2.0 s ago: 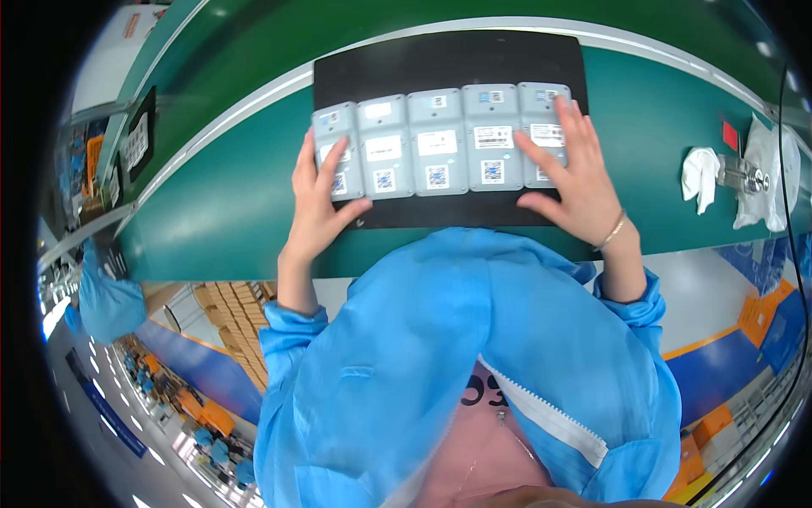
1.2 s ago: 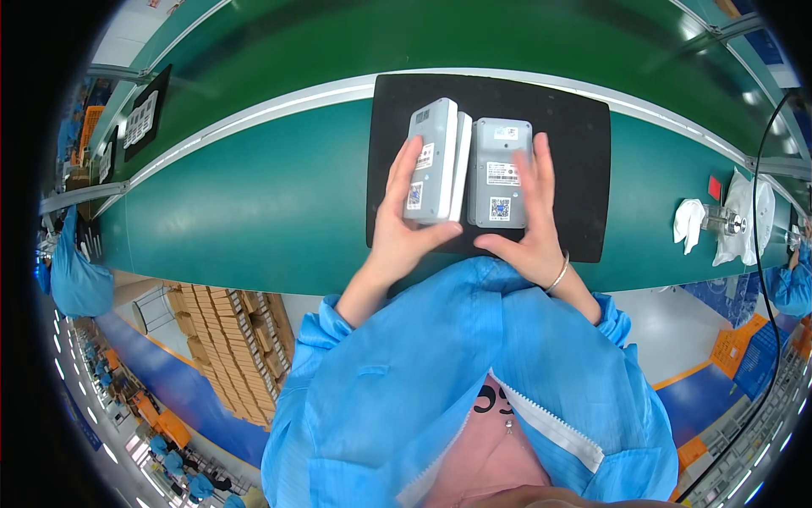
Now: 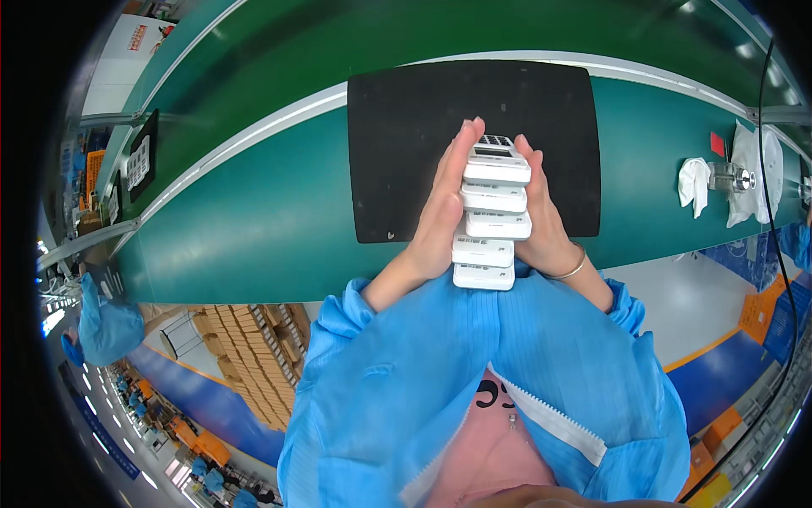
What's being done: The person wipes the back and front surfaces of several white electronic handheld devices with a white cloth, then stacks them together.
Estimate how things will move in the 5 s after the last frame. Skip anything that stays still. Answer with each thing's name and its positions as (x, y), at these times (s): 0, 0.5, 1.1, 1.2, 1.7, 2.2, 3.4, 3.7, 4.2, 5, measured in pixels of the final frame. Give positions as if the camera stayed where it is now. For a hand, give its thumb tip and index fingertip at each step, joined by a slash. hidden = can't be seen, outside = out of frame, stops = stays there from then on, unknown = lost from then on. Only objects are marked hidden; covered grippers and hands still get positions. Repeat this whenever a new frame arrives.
white handheld card terminal: (483, 276) (480, 254) (387, 205) (391, 207) (430, 197) (397, 224) (442, 176) (445, 186) (373, 159) (378, 173)
white handheld card terminal: (483, 251) (487, 226) (396, 186) (402, 189) (431, 177) (401, 207) (457, 153) (463, 160) (454, 164) (428, 162)
white handheld card terminal: (496, 166) (488, 143) (390, 129) (401, 131) (427, 121) (427, 129) (552, 143) (594, 136) (585, 130) (585, 148)
white handheld card terminal: (494, 198) (492, 172) (395, 148) (405, 150) (433, 140) (390, 176) (507, 150) (516, 152) (531, 153) (528, 150)
white handheld card terminal: (497, 225) (489, 199) (393, 167) (401, 168) (430, 159) (394, 191) (480, 154) (487, 153) (482, 159) (482, 159)
left hand: (451, 192)/(469, 125) (449, 150)/(453, 93) (321, 132)/(357, 106) (309, 135)/(364, 105) (299, 145)/(353, 94) (407, 242)/(372, 136) (462, 236)/(422, 159) (450, 226)/(420, 127) (471, 225)/(454, 115) (390, 227)/(345, 169)
right hand: (481, 221)/(538, 147) (475, 207)/(527, 125) (429, 211)/(402, 122) (440, 218)/(414, 115) (464, 213)/(474, 107) (423, 250)/(365, 140) (566, 123)/(559, 94) (523, 186)/(532, 97) (529, 203)/(499, 127) (619, 176)/(607, 151)

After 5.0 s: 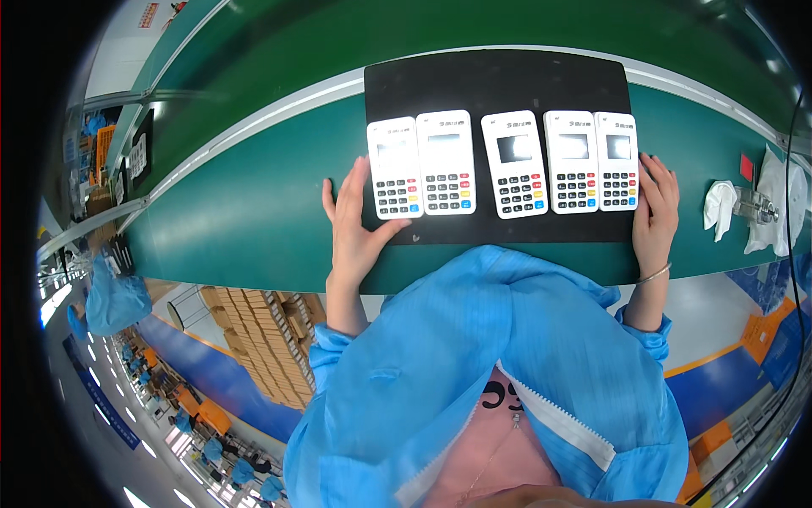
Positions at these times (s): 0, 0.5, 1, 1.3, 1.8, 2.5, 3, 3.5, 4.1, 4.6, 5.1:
white wiping cloth: (719, 207) (719, 207) (719, 207) (719, 207) (722, 209) (603, 230) (685, 215) (667, 259) (637, 214) (649, 242) (562, 228)
right hand: (646, 189)/(637, 163) (636, 190)/(626, 161) (636, 189)/(624, 162) (733, 223)/(738, 229) (738, 238)/(738, 242) (544, 174)/(533, 164) (745, 209)/(740, 215) (641, 172)/(638, 150) (661, 208)/(674, 197) (708, 232)/(698, 226) (498, 213)/(483, 195)

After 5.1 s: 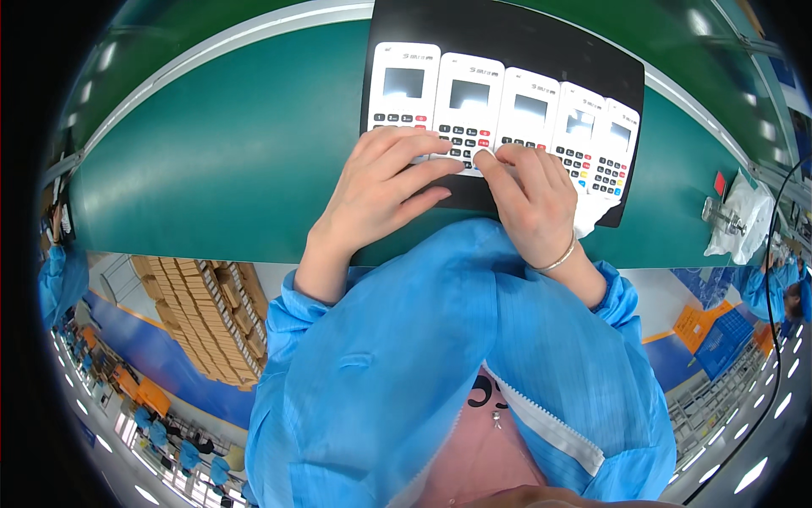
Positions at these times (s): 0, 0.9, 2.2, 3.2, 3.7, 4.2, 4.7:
white wiping cloth: (591, 210) (538, 213) (669, 163) (636, 57) (599, 48) (587, 50) (670, 91)
left hand: (435, 192)/(450, 168) (353, 137)/(346, 106) (380, 108)/(378, 82) (328, 105)/(331, 83) outside outside outside
right hand: (497, 181)/(487, 158) (512, 221)/(500, 211) (638, 147)/(642, 123) (642, 54)/(674, 54) (667, 62)/(655, 44) (629, 59)/(629, 61) (690, 77)/(677, 63)

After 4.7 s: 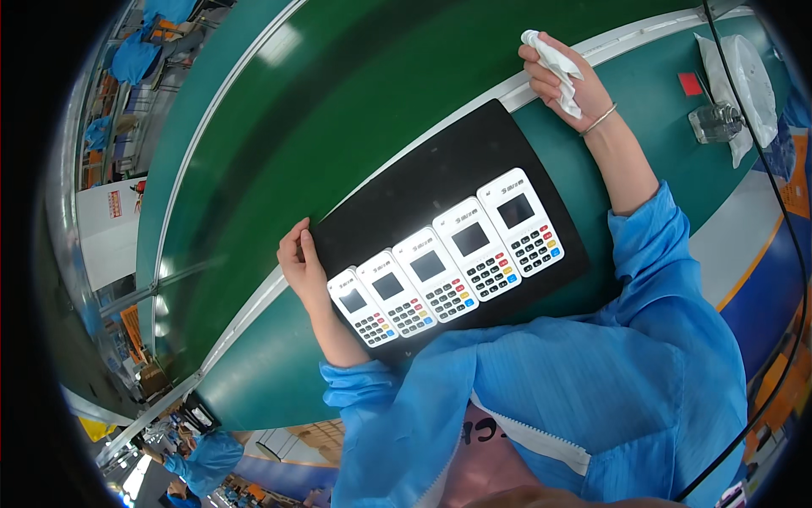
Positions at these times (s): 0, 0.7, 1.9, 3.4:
white wiping cloth: (554, 69) (540, 138) (570, 188) (547, 179)
left hand: (303, 231)/(305, 220) (294, 237)/(295, 225) (534, 309)/(554, 282) (541, 308)/(557, 283)
right hand: (548, 37)/(523, 42) (534, 143)/(526, 126) (571, 191)/(558, 186) (556, 191)/(538, 186)

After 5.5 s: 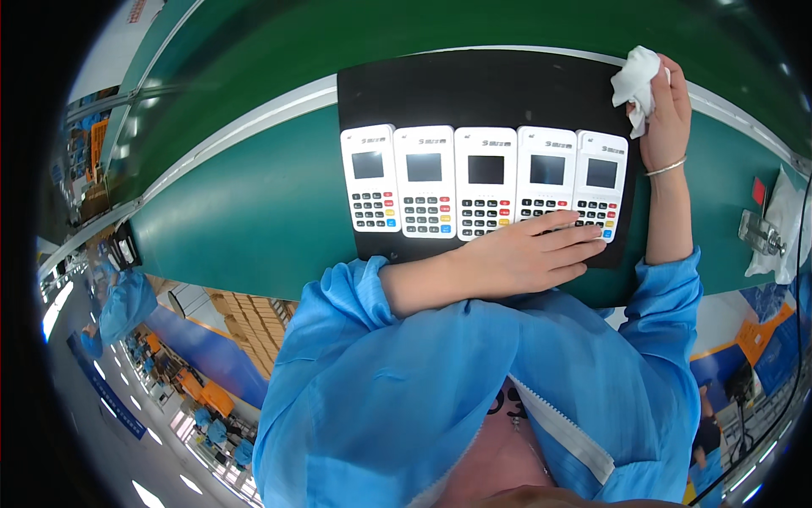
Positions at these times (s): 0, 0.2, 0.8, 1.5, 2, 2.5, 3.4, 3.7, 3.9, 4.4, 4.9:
white wiping cloth: (636, 86) (640, 86) (672, 80) (643, 75) (651, 83) (740, 150) (703, 161) (736, 115) (690, 131) (735, 155) (703, 120)
left hand: (556, 267)/(579, 264) (553, 267)/(578, 263) (547, 270)/(573, 266) (543, 272)/(569, 269) (539, 274)/(565, 264) (540, 275)/(568, 265) (543, 270)/(568, 263) (555, 269)/(578, 263) (559, 266)/(575, 262) (566, 269)/(579, 264) (542, 272)/(569, 269)
right hand: (659, 66)/(642, 55) (663, 66)/(644, 60) (713, 77)/(679, 39) (690, 66)/(672, 41) (696, 73)/(703, 58) (779, 145)/(781, 118) (713, 127)/(718, 133) (778, 155)/(777, 140) (700, 122)/(713, 126) (761, 135)/(752, 107) (759, 130)/(747, 121)

